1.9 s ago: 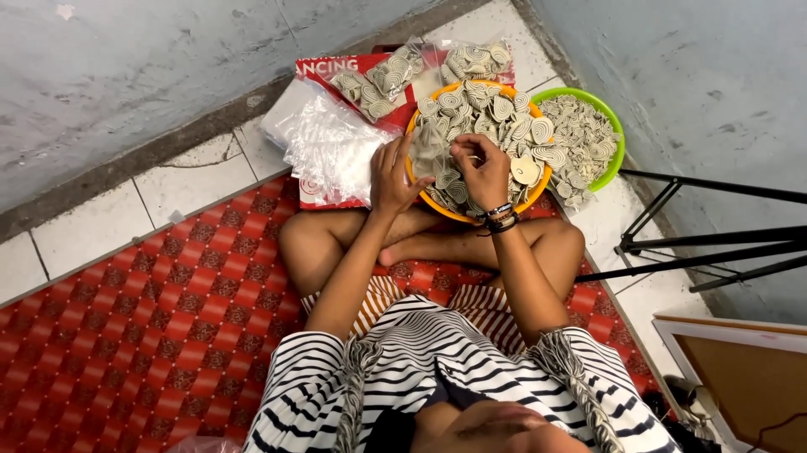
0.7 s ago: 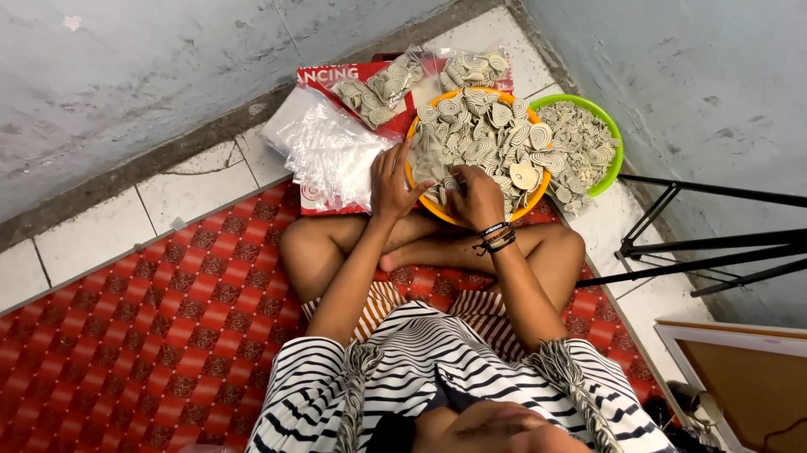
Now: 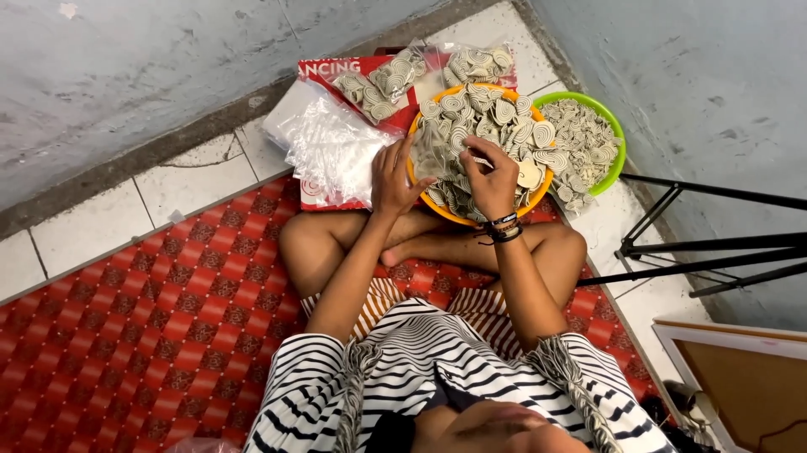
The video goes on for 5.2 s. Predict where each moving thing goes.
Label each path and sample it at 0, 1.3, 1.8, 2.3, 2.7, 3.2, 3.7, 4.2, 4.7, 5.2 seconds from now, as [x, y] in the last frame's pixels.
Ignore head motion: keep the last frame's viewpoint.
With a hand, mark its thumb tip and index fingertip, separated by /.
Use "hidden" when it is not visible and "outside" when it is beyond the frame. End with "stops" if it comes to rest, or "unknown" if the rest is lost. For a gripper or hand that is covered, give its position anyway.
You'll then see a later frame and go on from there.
right hand: [466, 153]/[465, 143] [450, 196]/[452, 187] [472, 181]/[470, 179] [443, 206]/[443, 190] [446, 196]/[445, 188] [445, 203]/[445, 188] [447, 206]/[444, 189] [447, 203]/[449, 193] [460, 186]/[456, 175] [462, 188]/[460, 181]

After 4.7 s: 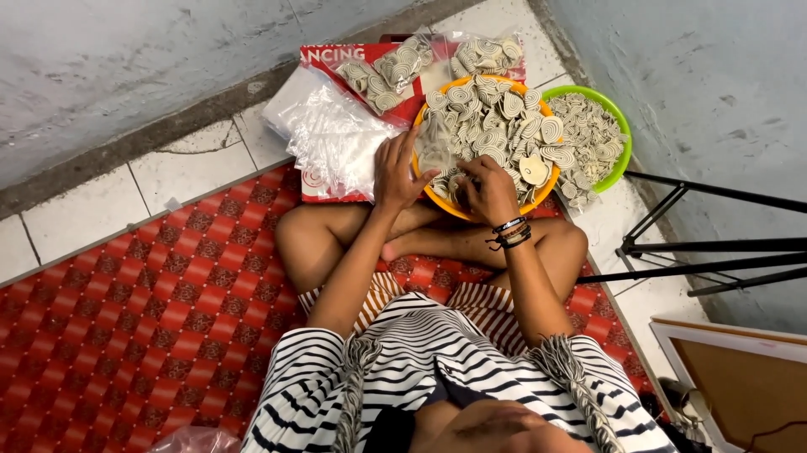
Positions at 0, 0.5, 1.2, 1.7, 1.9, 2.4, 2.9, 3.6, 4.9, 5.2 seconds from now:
clear plastic bag of spiral crackers: [436, 145] [435, 145] [436, 145] [437, 146] [435, 147] [435, 146] [437, 146] [438, 148] [451, 157] [450, 157]
left hand: [440, 172]/[416, 126] [440, 171]/[415, 126] [441, 171]/[415, 126] [441, 172]/[416, 126] [442, 172]/[416, 125] [442, 172]/[417, 126] [442, 173]/[418, 126] [448, 179]/[422, 123] [450, 387]/[519, 374] [464, 451]/[517, 441]
right hand: [460, 180]/[457, 168] [462, 182]/[461, 175] [467, 177]/[468, 172] [479, 145]/[473, 141] [462, 148]/[458, 140] [475, 136]/[467, 130] [476, 137]/[470, 131] [446, 158]/[448, 154] [479, 157]/[479, 160] [479, 157]/[480, 160]

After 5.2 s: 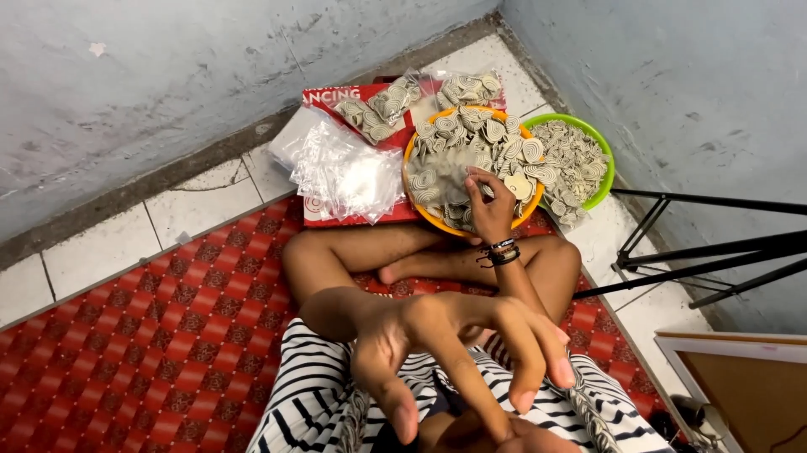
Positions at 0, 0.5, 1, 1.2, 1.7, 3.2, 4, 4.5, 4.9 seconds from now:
clear plastic bag of spiral crackers: [441, 180] [441, 179] [438, 181] [432, 180] [458, 159] [428, 166] stops
left hand: [452, 402]/[500, 391] [491, 447]/[502, 434] [561, 423]/[565, 401] [565, 409]/[567, 397] [465, 227]/[470, 133] [439, 194]/[408, 146] stops
right hand: [467, 179]/[469, 181] [466, 184]/[467, 181] [465, 184]/[467, 181] [465, 182]/[467, 180] [490, 170]/[488, 171] [471, 169]/[478, 157] [460, 159]/[459, 147] [438, 219]/[434, 197] [436, 217]/[434, 204]

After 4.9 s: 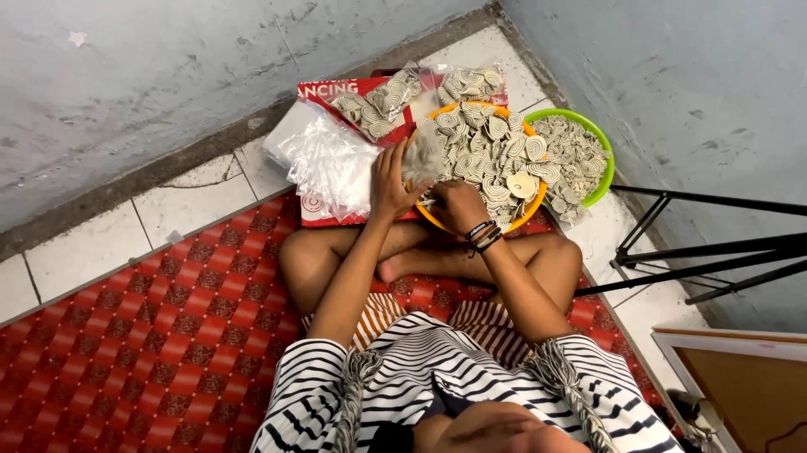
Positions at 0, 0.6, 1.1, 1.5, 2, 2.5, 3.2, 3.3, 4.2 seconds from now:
right hand: [436, 209]/[434, 196] [446, 192]/[449, 181] [459, 171]/[464, 165] [461, 152]/[463, 150] [468, 149]/[473, 148] [455, 156]/[456, 155] [447, 174]/[442, 168] [444, 177]/[442, 169] [435, 208]/[433, 188]

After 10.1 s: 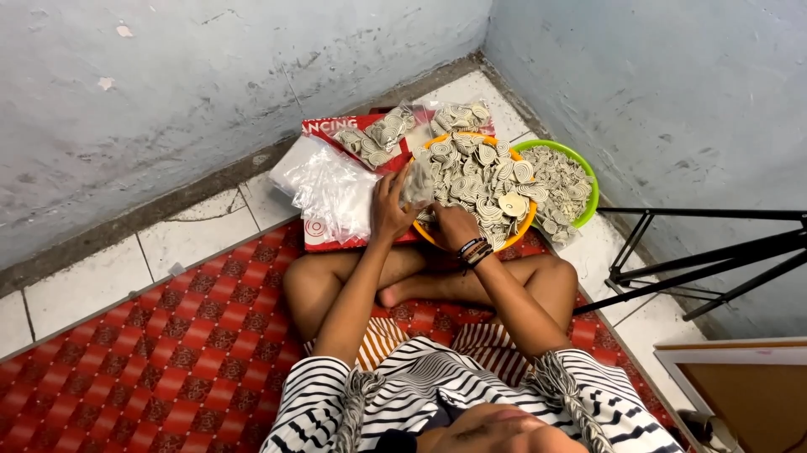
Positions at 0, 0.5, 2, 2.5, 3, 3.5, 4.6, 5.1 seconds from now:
right hand: [433, 232]/[436, 210] [432, 231]/[433, 212] [451, 198]/[457, 190] [454, 199]/[457, 193] [453, 174]/[459, 154] [435, 180]/[433, 170] [432, 188]/[431, 174] [433, 221]/[434, 209]

